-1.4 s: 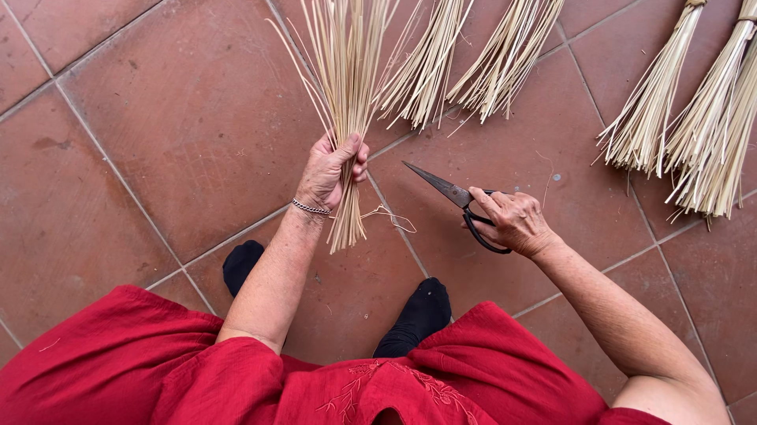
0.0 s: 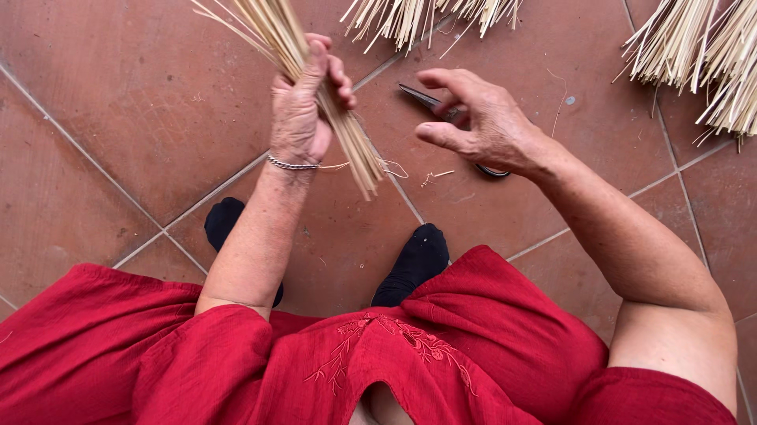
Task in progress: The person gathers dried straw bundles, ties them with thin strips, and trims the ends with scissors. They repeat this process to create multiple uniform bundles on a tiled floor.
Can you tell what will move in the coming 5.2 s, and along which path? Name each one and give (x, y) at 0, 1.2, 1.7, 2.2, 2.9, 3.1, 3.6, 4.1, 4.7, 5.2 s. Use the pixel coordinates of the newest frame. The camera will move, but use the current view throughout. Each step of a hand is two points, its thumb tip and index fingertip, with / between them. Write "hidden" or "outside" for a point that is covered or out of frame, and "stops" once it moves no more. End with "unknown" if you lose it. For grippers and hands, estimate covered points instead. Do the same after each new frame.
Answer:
bundle of dried straw: (302, 65) (432, 76) (460, 102) (447, 108) (452, 103) (455, 103) (469, 104) (480, 108) (534, 114) (574, 124)
thin straw strand: hidden hidden hidden hidden hidden hidden hidden (428, 173) (412, 168) (261, 126)
left hand: (314, 49)/(329, 49) (420, 121)/(428, 80) (410, 130)/(401, 109) (422, 134)/(416, 136) (415, 133)/(415, 118) (416, 131)/(421, 124) (411, 128)/(422, 122) (420, 139)/(427, 143) (389, 112)/(396, 110) (229, 22)/(218, 10)
right hand: (422, 134)/(422, 76) (472, 144)/(457, 144) (462, 164)/(449, 165) (449, 175)/(436, 176) (441, 173)/(432, 176) (441, 173)/(434, 172) (443, 192)/(438, 168) (460, 166)/(441, 168) (497, 159)/(479, 160) (538, 152)/(521, 149)

